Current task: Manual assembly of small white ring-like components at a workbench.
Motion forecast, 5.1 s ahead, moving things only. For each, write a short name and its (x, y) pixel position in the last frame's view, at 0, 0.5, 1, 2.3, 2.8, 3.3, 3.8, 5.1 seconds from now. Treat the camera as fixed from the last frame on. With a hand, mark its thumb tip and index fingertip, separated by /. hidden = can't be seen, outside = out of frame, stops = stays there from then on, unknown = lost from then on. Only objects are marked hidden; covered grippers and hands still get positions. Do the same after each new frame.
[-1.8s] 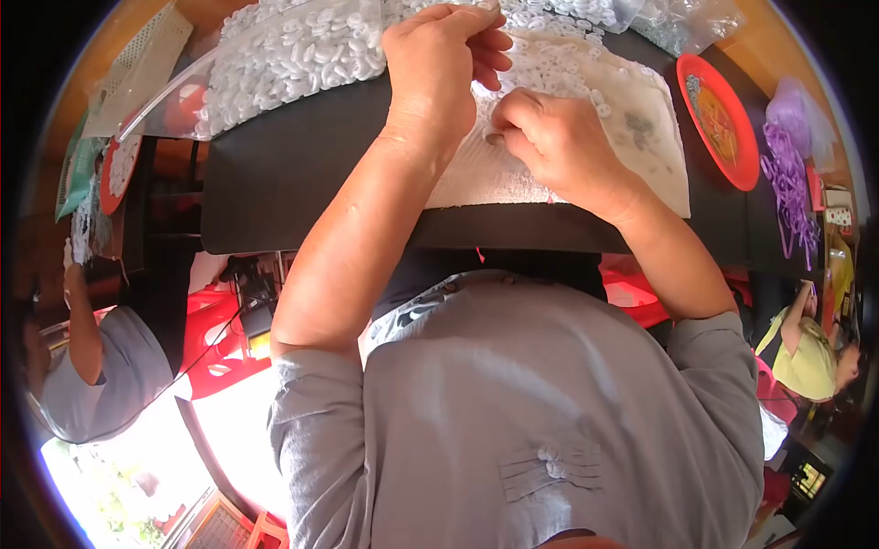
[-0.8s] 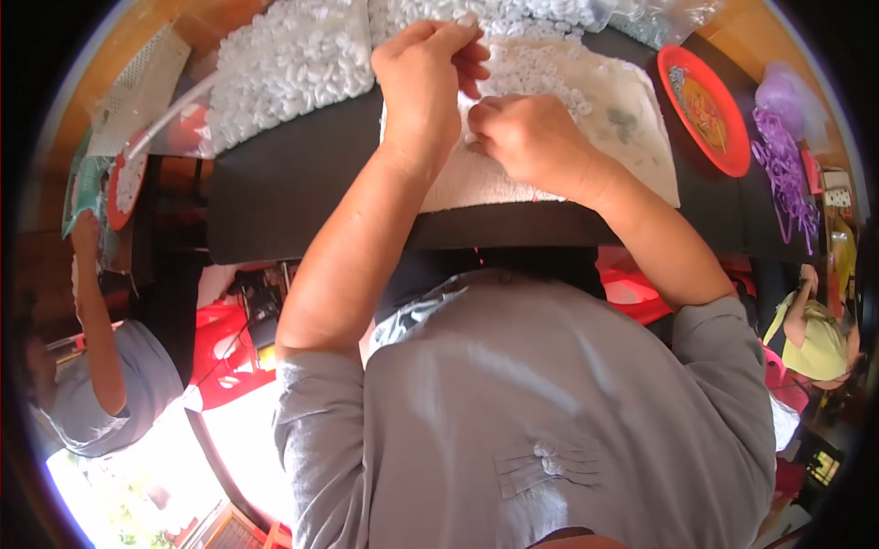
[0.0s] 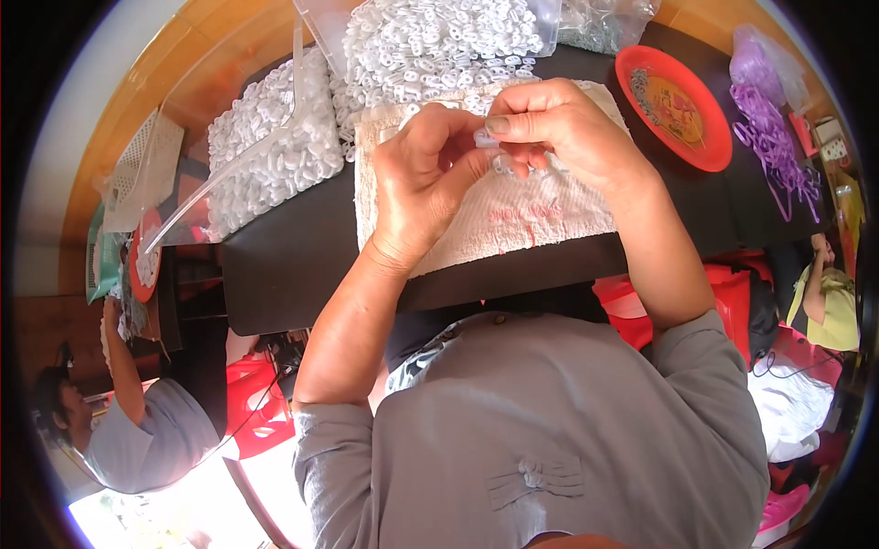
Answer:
white oval plastic cap: (485, 139) (449, 126) hidden hidden hidden hidden hidden hidden
left hand: (492, 152)/(480, 130) (467, 140)/(436, 119) (416, 127)/(426, 119) (443, 144)/(438, 127) (438, 151)/(441, 141) (445, 164)/(451, 159) (464, 177)/(474, 168) (476, 142)/(475, 133)
right hand: (491, 125)/(495, 145) (494, 90)/(492, 119) (530, 56)/(532, 90) (471, 149)/(462, 139) (474, 141)/(471, 133) (481, 124)/(476, 124) unknown

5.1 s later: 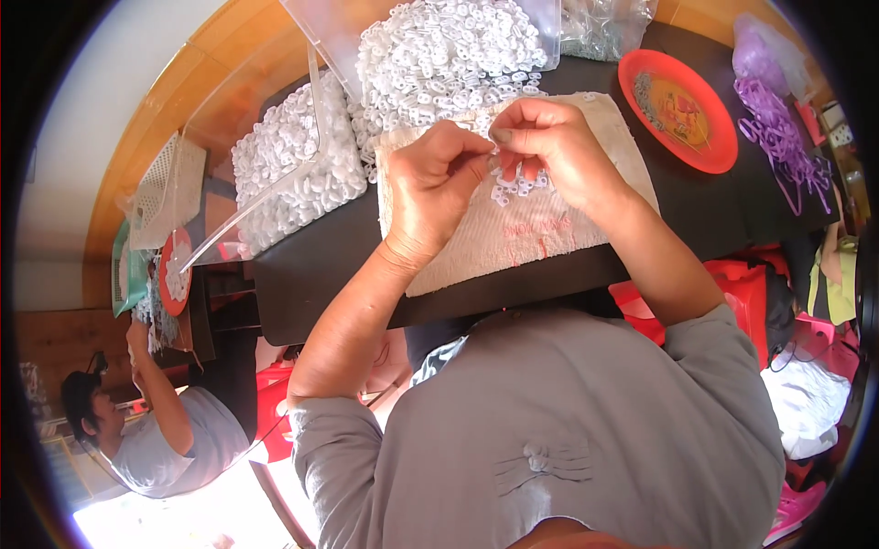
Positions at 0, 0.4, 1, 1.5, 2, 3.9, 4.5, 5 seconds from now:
small white plastic ring piece: (494, 148) (493, 151) (487, 153) (478, 146) (474, 147) (470, 144) hidden hidden
left hand: (488, 162)/(486, 154) (493, 167)/(489, 153) (494, 166)/(486, 149) (468, 149)/(467, 144) (470, 153)/(470, 145) (464, 145)/(465, 143) (450, 136)/(451, 136) (423, 130)/(424, 130)
right hand: (500, 135)/(497, 138) (505, 131)/(500, 135) (500, 139)/(495, 139) (497, 137)/(494, 140) (497, 144)/(495, 138) (488, 145)/(486, 143) (556, 66)/(545, 67) (505, 140)/(494, 134)

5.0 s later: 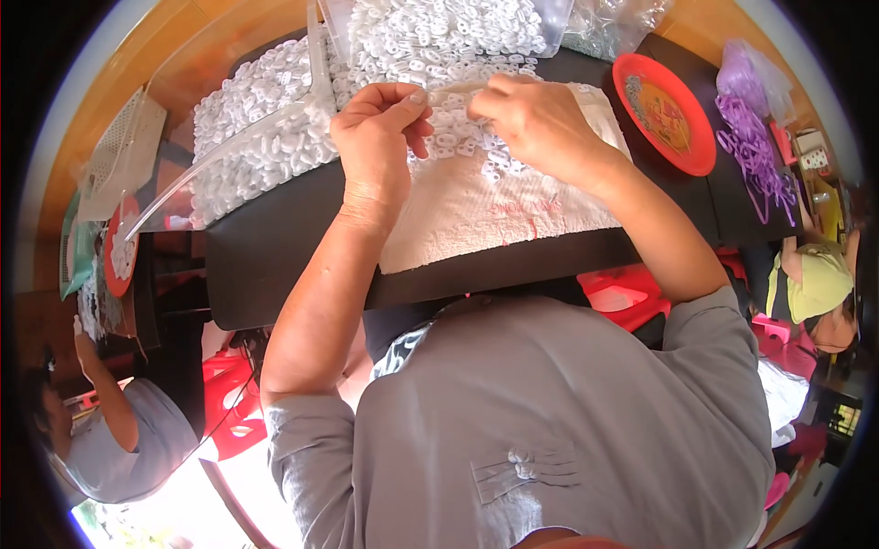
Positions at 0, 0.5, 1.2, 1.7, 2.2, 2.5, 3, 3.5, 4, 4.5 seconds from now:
white oval plastic cap: hidden hidden hidden hidden (455, 191) (455, 191) (461, 160) (468, 128) (476, 95) (470, 99)
left hand: (416, 94)/(417, 95) (401, 81)/(404, 82) (403, 80)/(399, 80) (405, 83)/(402, 80) (416, 105)/(418, 102) (420, 102)/(420, 104) (424, 107)/(423, 107) (423, 101)/(423, 103) (438, 104)/(441, 104) (447, 108)/(447, 111)
right hand: (498, 117)/(488, 110) (449, 108)/(434, 98) (435, 122)/(416, 121) (429, 130)/(418, 131) (476, 166)/(469, 163) (475, 166)/(469, 163) (463, 196)/(460, 188) (468, 195)/(461, 189) (484, 97)/(478, 93) (481, 98)/(472, 94)

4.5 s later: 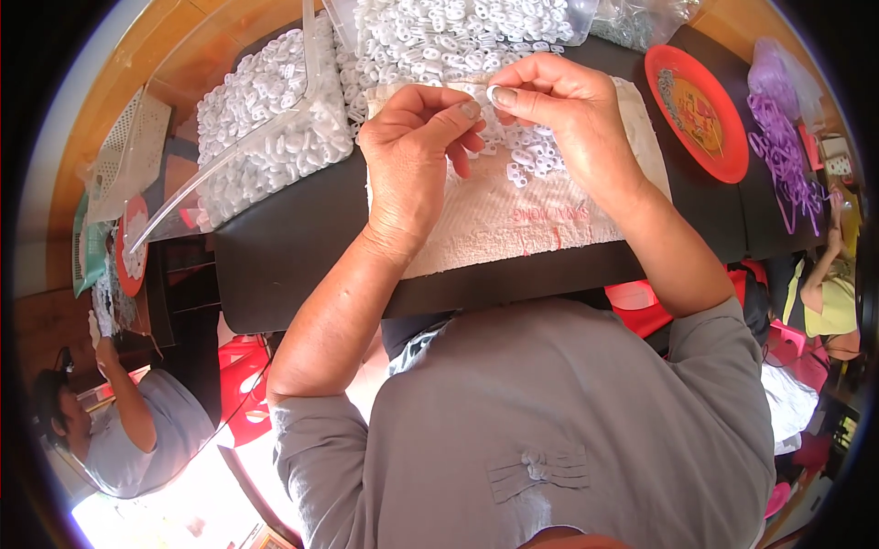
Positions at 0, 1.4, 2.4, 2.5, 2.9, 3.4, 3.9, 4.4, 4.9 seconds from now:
white oval plastic cap: (492, 95) (490, 104) (469, 158) (467, 163) (459, 184) (500, 116) (501, 121) (235, 27) hidden
left hand: (466, 105)/(466, 107) (488, 117)/(481, 122) (438, 63)/(445, 97) (438, 61)/(446, 96) (443, 87)/(450, 90) (507, 139)/(497, 109) (508, 135)/(496, 115) (233, 22)/(201, 7) (559, 173)/(570, 168)
right hand: (505, 94)/(494, 89) (502, 105)/(499, 115) (480, 213)/(471, 209) (480, 216)/(469, 211) (473, 183)/(486, 182) (508, 108)/(519, 133) (507, 105)/(512, 132) (597, 44)/(573, 82) (662, 236)/(676, 225)

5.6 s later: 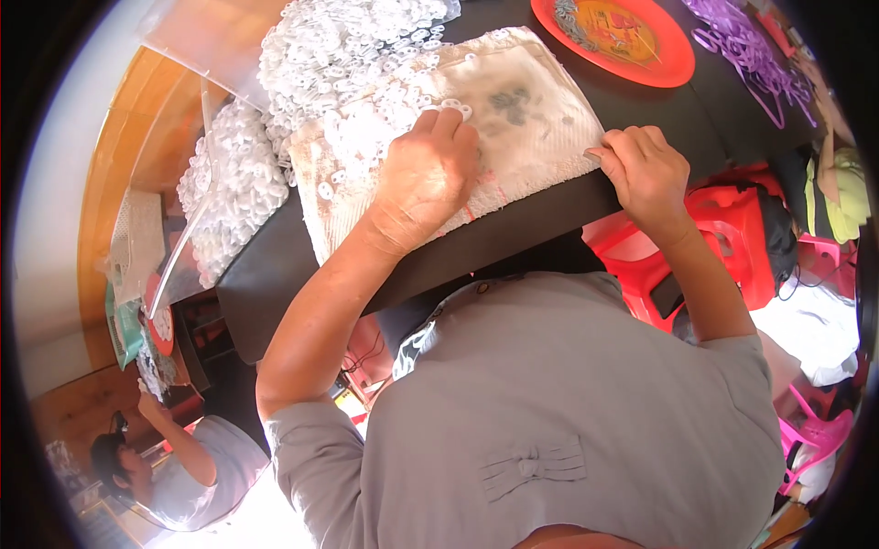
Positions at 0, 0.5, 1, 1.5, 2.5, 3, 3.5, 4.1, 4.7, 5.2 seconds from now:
left hand: (463, 150)/(467, 148) (426, 141)/(434, 149) (237, 512)/(342, 484) unknown
right hand: (604, 149)/(612, 144) (448, 141)/(437, 128) (350, 123)/(348, 119) (375, 136)/(373, 131) (371, 161)/(372, 154) (373, 163)/(372, 160) (377, 163)/(377, 159) (375, 165)/(374, 162) (377, 158)/(376, 153) (380, 127)/(378, 127)

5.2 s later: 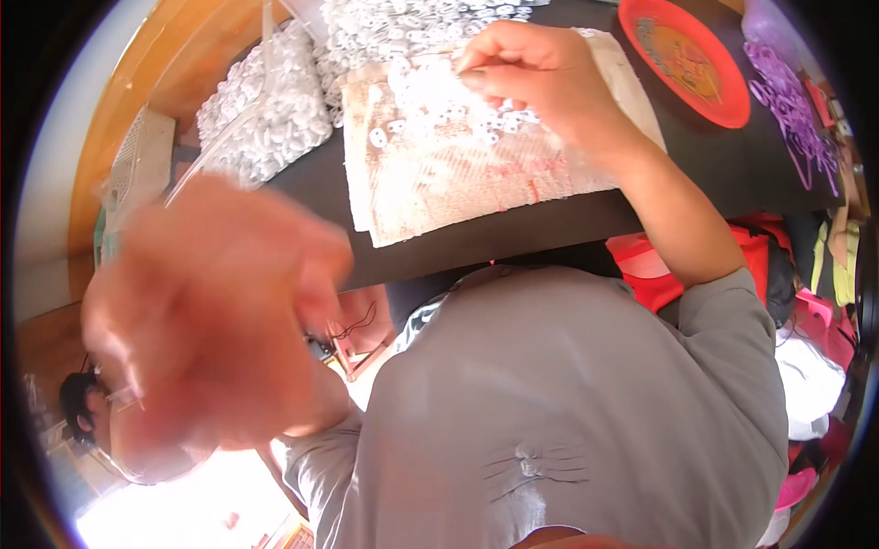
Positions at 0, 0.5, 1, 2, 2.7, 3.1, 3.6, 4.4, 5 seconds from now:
small white plastic ring piece: hidden (393, 123) (413, 115) (456, 82) (456, 76) (454, 76) (452, 76) (449, 74) (319, 142)
left hand: (191, 314)/(250, 264) (385, 125)/(386, 117) (409, 121)/(404, 117) (453, 85)/(457, 87) (447, 79)/(453, 83) (448, 80)/(452, 84) (450, 82)/(453, 82) (444, 79)/(447, 83) (313, 148)/(326, 147)
right hand: (468, 83)/(464, 82) (475, 75)/(469, 76) (478, 78)/(469, 77) (479, 78)/(480, 78) (478, 74)/(477, 72) (479, 74)/(479, 73) (483, 76)/(480, 71) (473, 70)/(464, 67) (454, 111)/(447, 105)

